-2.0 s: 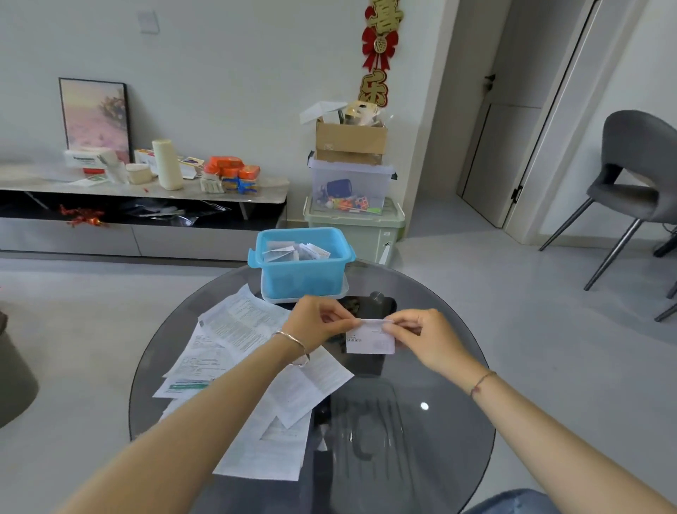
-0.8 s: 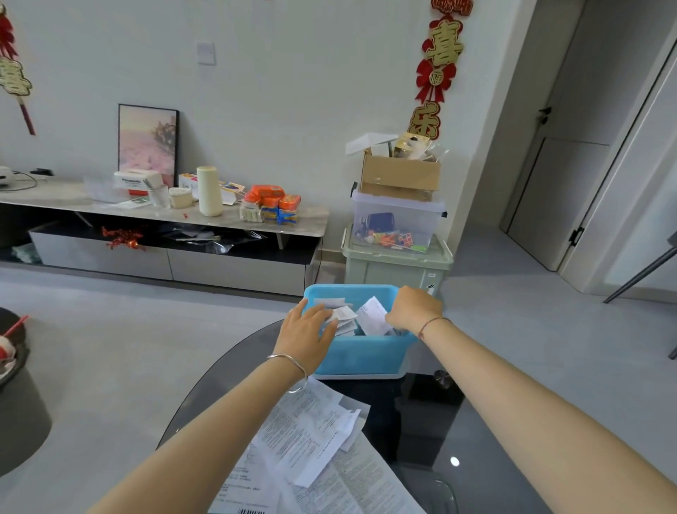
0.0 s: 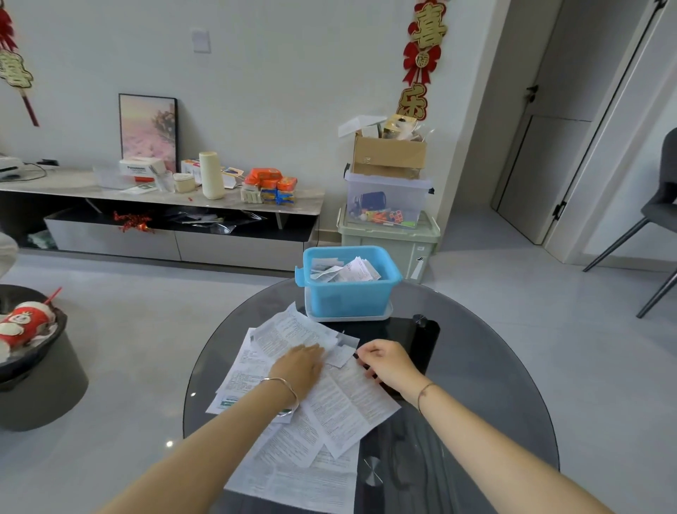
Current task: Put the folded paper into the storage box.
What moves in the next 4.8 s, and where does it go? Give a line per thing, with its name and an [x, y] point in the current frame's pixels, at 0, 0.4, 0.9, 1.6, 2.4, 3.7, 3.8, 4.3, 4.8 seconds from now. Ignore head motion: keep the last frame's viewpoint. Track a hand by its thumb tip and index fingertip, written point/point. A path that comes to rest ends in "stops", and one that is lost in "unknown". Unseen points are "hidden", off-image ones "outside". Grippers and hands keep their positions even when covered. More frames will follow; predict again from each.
creased printed white leaflet: [291, 334] [384, 327] [466, 382] [471, 427] [455, 391] [453, 384] [451, 384] [455, 383] [466, 421]
left hand: [326, 354]/[324, 349] [366, 303]/[373, 318] [436, 354]/[431, 343] [422, 405]/[446, 392] [433, 399]/[418, 339] [436, 402]/[427, 363] [440, 406]/[430, 364] [430, 399]/[433, 381] [437, 429]/[445, 413]
right hand: [361, 351]/[356, 353] [410, 322]/[413, 301] [480, 359]/[488, 371] [493, 439]/[480, 428] [469, 385]/[478, 396] [471, 416]/[457, 371] [459, 410]/[443, 378] [466, 397]/[450, 389] [486, 441]/[468, 425]

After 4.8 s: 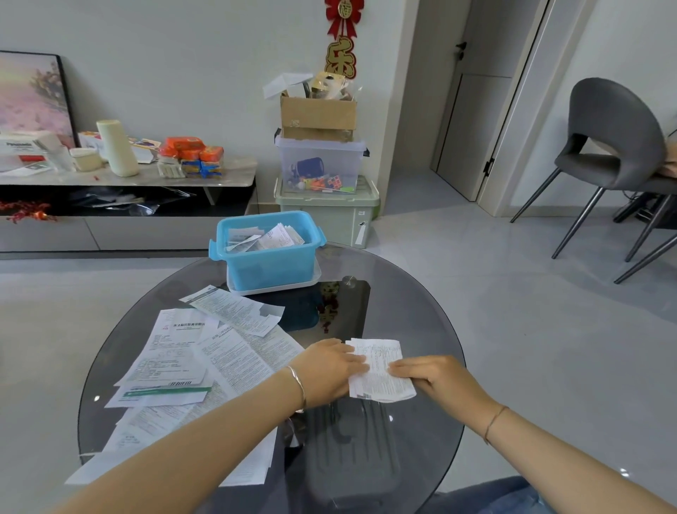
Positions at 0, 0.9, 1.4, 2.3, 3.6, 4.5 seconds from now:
creased printed white leaflet: [379, 370] [374, 355] [374, 354] [375, 356] [372, 336] [377, 358]
left hand: [358, 382]/[367, 366] [361, 353]/[339, 365] [376, 388]/[382, 354] [370, 394]/[374, 362] [360, 342]/[358, 336] [366, 388]/[369, 360]
right hand: [405, 384]/[388, 373] [392, 353]/[401, 359] [395, 356]/[401, 360] [402, 377]/[394, 379] [394, 337]/[388, 322] [396, 378]/[387, 374]

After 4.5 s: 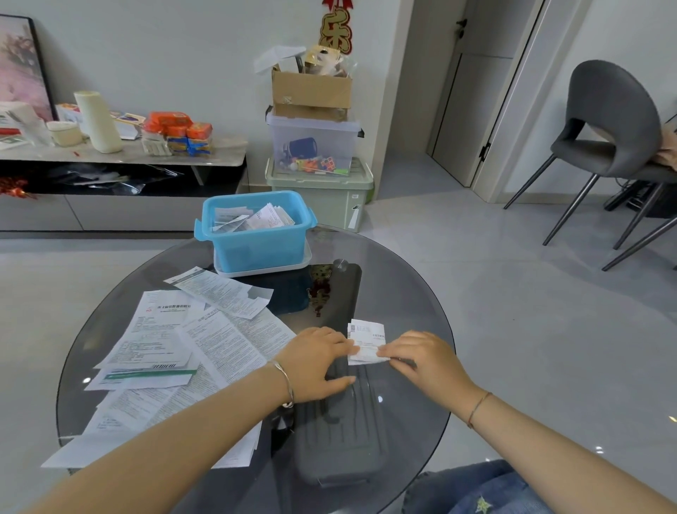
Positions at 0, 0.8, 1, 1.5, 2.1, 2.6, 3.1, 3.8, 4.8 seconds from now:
creased printed white leaflet: [367, 341] [364, 333] [366, 333] [366, 330] [367, 334] [368, 336] [357, 303] [268, 214] [262, 216]
narrow leaflet with gray patch: [220, 291] [220, 291] [220, 291] [220, 291] [220, 291] [220, 291] [220, 291] [220, 291] [227, 275]
left hand: [355, 372]/[360, 343] [359, 325]/[344, 325] [362, 352]/[360, 354] [364, 359]/[369, 332] [354, 361]/[360, 335] [361, 339]/[358, 331] [344, 297]/[341, 298] [230, 233]/[206, 213] [221, 278]/[167, 269]
right hand: [385, 361]/[377, 358] [379, 334]/[381, 336] [381, 334]/[383, 336] [374, 355]/[365, 347] [390, 352]/[378, 348] [380, 344]/[374, 329] [370, 303]/[372, 303] [283, 209]/[286, 209] [278, 279]/[279, 287]

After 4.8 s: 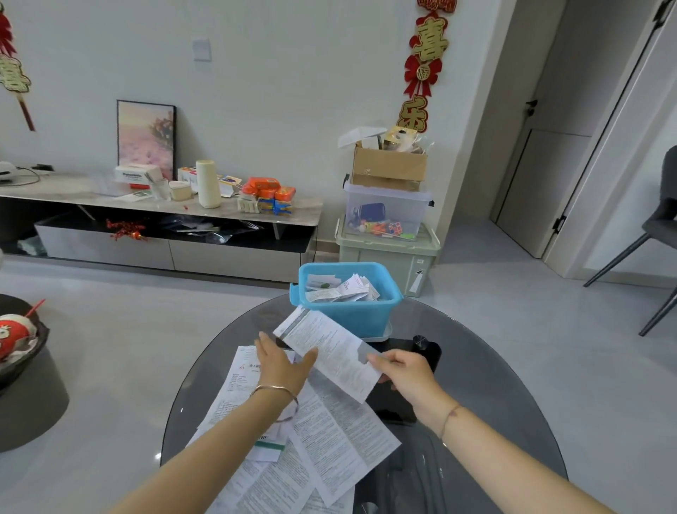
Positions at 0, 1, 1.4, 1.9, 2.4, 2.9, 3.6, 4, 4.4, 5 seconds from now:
narrow leaflet with gray patch: [330, 351] [458, 449] [459, 434] [447, 427] [447, 427] [444, 427] [446, 431] [440, 432] [436, 432] [452, 446]
left hand: [314, 348]/[266, 330] [427, 445]/[444, 422] [431, 434]/[417, 444] [453, 464]/[437, 433] [454, 489]/[445, 435] [452, 492]/[441, 435] [439, 497]/[426, 440] [444, 496]/[443, 442] [425, 470]/[414, 438] [430, 429]/[426, 418]
right hand: [370, 357]/[370, 365] [476, 453]/[460, 440] [468, 445]/[471, 462] [450, 428]/[463, 439] [448, 421]/[461, 435] [464, 458]/[450, 449] [474, 471]/[459, 462] [466, 465]/[454, 452] [469, 468]/[465, 464] [458, 443]/[459, 448]

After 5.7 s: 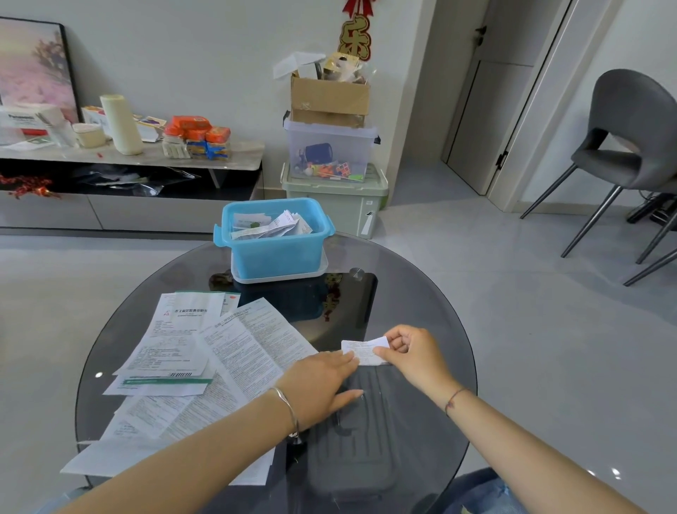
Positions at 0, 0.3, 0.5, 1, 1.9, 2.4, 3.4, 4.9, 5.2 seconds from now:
narrow leaflet with gray patch: [365, 351] [365, 351] [366, 351] [366, 352] [361, 331] [351, 322] [359, 303] [279, 225] [269, 205]
left hand: [364, 384]/[363, 346] [364, 387]/[364, 349] [361, 387]/[362, 355] [357, 385]/[363, 351] [354, 356]/[343, 317] [341, 324]/[342, 327] [357, 308]/[351, 316] [282, 235]/[280, 230] [262, 215]/[267, 211]
right hand: [374, 350]/[381, 347] [375, 348]/[382, 344] [377, 346]/[374, 340] [381, 374]/[379, 368] [385, 339]/[375, 340] [363, 324]/[358, 326] [369, 309]/[366, 318] [287, 224]/[282, 245] [277, 206]/[275, 221]

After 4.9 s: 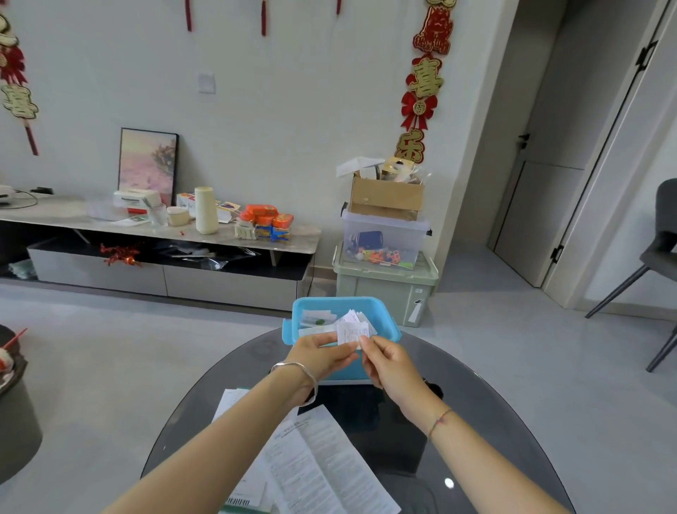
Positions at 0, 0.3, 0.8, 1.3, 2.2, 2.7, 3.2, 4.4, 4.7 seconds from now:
narrow leaflet with gray patch: [352, 333] [343, 309] [343, 321] stops
two-column printed instruction sheet: [323, 466] [323, 466] [323, 466] [323, 466] [452, 476] outside [450, 500] [438, 488] [444, 494]
left hand: [356, 345]/[352, 337] [336, 320]/[339, 315] [309, 333]/[316, 332] [336, 497]/[303, 405] [402, 439]/[408, 438] [410, 508]/[421, 480] [417, 499]/[385, 506] outside/[436, 495] outside/[436, 503]
right hand: [362, 335]/[356, 356] [351, 312]/[349, 329] [347, 308]/[351, 325] [352, 421]/[356, 419] [475, 437]/[465, 430] [492, 512]/[472, 501] [464, 504]/outside [455, 477]/[471, 490] [466, 479]/[461, 455]

